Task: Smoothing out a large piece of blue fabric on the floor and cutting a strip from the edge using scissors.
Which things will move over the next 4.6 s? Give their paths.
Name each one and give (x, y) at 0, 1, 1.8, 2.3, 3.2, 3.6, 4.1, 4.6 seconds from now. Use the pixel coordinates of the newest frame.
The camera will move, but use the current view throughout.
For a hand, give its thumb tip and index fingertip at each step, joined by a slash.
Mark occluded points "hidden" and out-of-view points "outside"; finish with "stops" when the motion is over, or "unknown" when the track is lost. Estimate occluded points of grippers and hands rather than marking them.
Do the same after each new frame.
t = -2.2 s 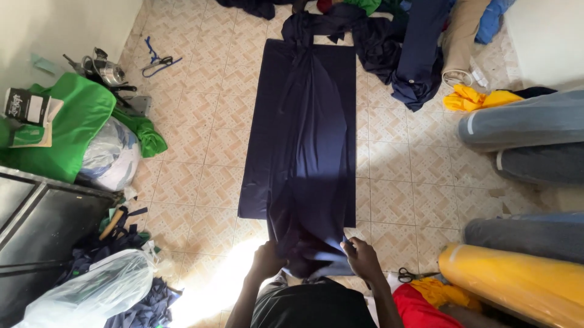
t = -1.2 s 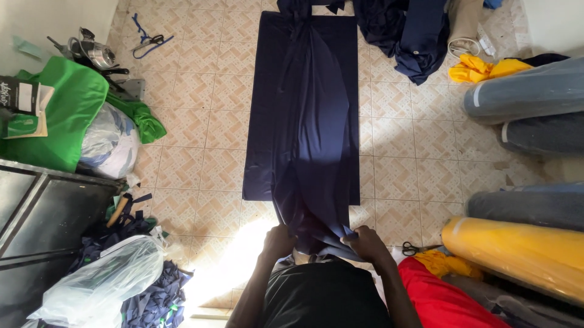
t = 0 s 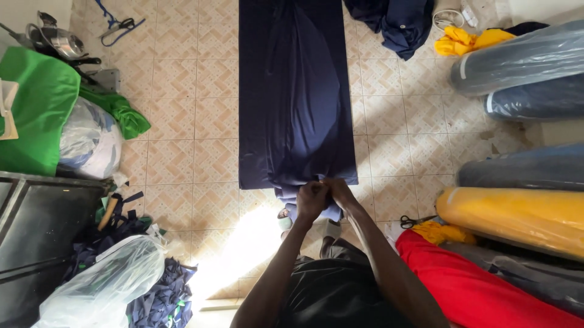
large navy blue fabric sheet: (308, 100) (345, 114) (328, 118) (322, 111) (329, 97) (324, 87) (340, 90) (340, 64)
left hand: (328, 187)/(326, 188) (342, 231)/(338, 233) (348, 196)/(346, 185) (345, 187)/(345, 176) (307, 182)/(303, 188) (318, 141)/(311, 146) (335, 140)/(332, 150) (256, 138)/(247, 142)
right hand: (321, 183)/(319, 193) (355, 199)/(351, 200) (346, 185)/(343, 196) (338, 170)/(334, 180) (358, 158)/(357, 158) (339, 162)/(339, 160) (359, 148)/(359, 149) (423, 147)/(427, 150)

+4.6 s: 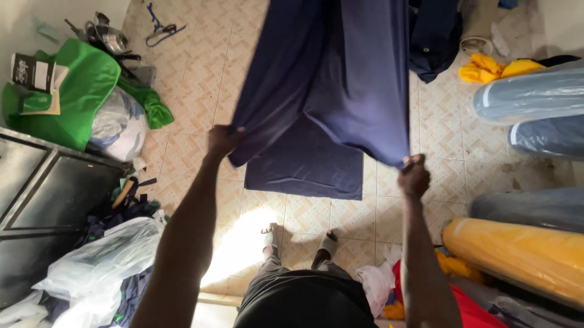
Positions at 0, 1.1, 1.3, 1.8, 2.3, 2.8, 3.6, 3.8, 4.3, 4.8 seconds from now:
large navy blue fabric sheet: (328, 68) (339, 74) (338, 83) (326, 90) (342, 70) (329, 79) (309, 102) (305, 102) (335, 107) (323, 105)
left hand: (244, 130)/(237, 133) (191, 104)/(188, 108) (272, 135)/(269, 140) (242, 164)/(242, 174) (178, 131)/(184, 142) (310, 158)/(310, 168) (192, 153)/(198, 159) (200, 153)/(205, 160) (321, 190)/(316, 189) (316, 191)/(310, 192)
right hand: (408, 157)/(412, 161) (464, 177)/(463, 178) (402, 171)/(400, 171) (401, 172)/(406, 175) (468, 185)/(473, 189) (352, 184)/(357, 187) (400, 209)/(405, 212) (394, 205)/(397, 206) (324, 205)/(328, 206) (327, 201)/(329, 201)

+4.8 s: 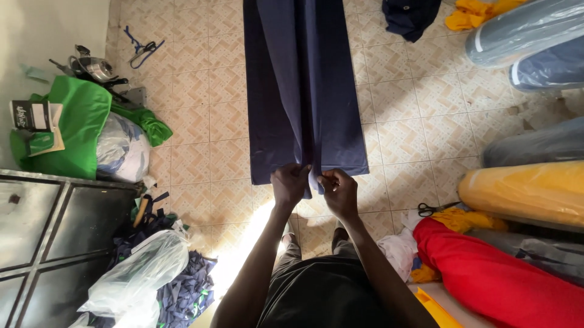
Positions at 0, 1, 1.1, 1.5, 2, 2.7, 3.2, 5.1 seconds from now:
large navy blue fabric sheet: (297, 82) (302, 87) (302, 89) (299, 91) (304, 96) (310, 85) (305, 88) (309, 93)
left hand: (309, 169)/(304, 171) (305, 169)/(302, 168) (311, 169)/(307, 168) (315, 172)/(312, 172) (329, 190)/(331, 184) (338, 181)/(340, 167) (339, 172)/(340, 158) (313, 57)/(303, 74)
right hand: (319, 177)/(322, 176) (324, 174)/(326, 170) (318, 175)/(320, 171) (319, 176)/(318, 172) (328, 167)/(328, 164) (339, 162)/(338, 158) (338, 164)/(338, 159) (336, 155)/(334, 160)

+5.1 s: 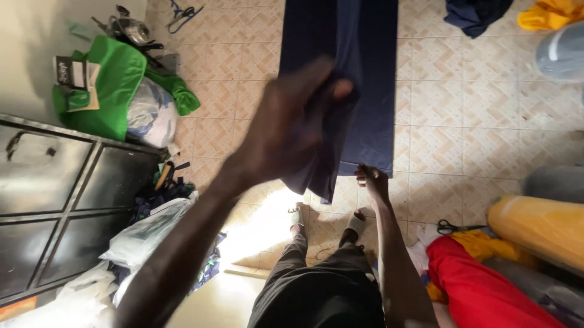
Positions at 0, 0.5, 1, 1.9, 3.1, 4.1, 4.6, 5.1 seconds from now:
large navy blue fabric sheet: (339, 100) (189, 105) (263, 115) (325, 153) (320, 143) (321, 144) (319, 148) (318, 150)
right hand: (359, 163)/(356, 168) (335, 161)/(329, 174) (412, 151)/(411, 149) (404, 170)/(401, 167) (395, 163)/(395, 163) (388, 171)/(389, 174) (386, 175)/(387, 179) (386, 182)/(388, 181)

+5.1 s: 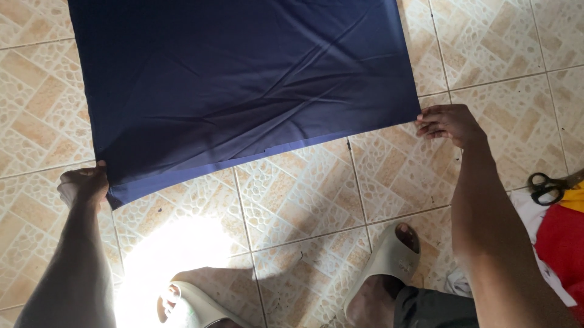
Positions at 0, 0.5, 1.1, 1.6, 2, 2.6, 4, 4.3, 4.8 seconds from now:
large navy blue fabric sheet: (248, 84) (267, 83) (274, 71) (262, 76) (248, 78) (247, 81) (244, 83) stops
left hand: (102, 161)/(101, 173) (124, 176)/(108, 173) (102, 148)/(92, 155) (117, 169)/(109, 174) (113, 168)/(107, 174) (113, 163)/(105, 170) (83, 179)/(84, 174) (56, 168)/(53, 170) (52, 177)/(40, 191)
right hand: (419, 117)/(419, 116) (424, 117)/(418, 112) (432, 113)/(421, 107) (422, 109)/(423, 112) (421, 109)/(420, 114) (416, 97)/(417, 100) (420, 107)/(422, 109) (424, 107)/(428, 111) (427, 110)/(431, 110)

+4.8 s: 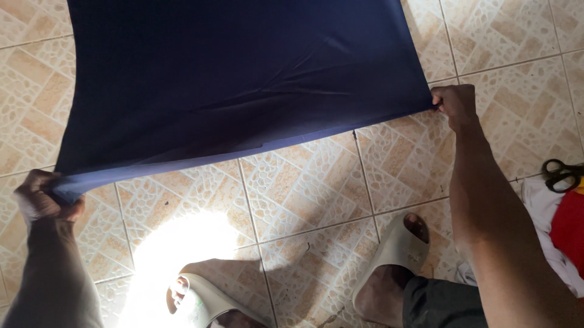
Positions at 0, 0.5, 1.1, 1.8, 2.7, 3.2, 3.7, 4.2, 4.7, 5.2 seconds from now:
black-handled tailor scissors: (564, 175) (564, 175) (564, 175) (564, 175) outside (486, 167) (378, 168) (265, 168) (232, 168) (124, 192)
left hand: (57, 176)/(45, 190) (113, 181)/(106, 189) (109, 184)/(107, 193) (185, 122)/(156, 105) (196, 120)/(168, 103) (191, 127)/(165, 106) (197, 121)/(166, 103) (179, 115)/(150, 97) (180, 121)/(162, 103) (173, 135)/(168, 113)
right hand: (433, 100)/(438, 99) (423, 101)/(432, 104) (427, 109)/(438, 99) (384, 44)/(409, 26) (563, 177)/(571, 176) unknown

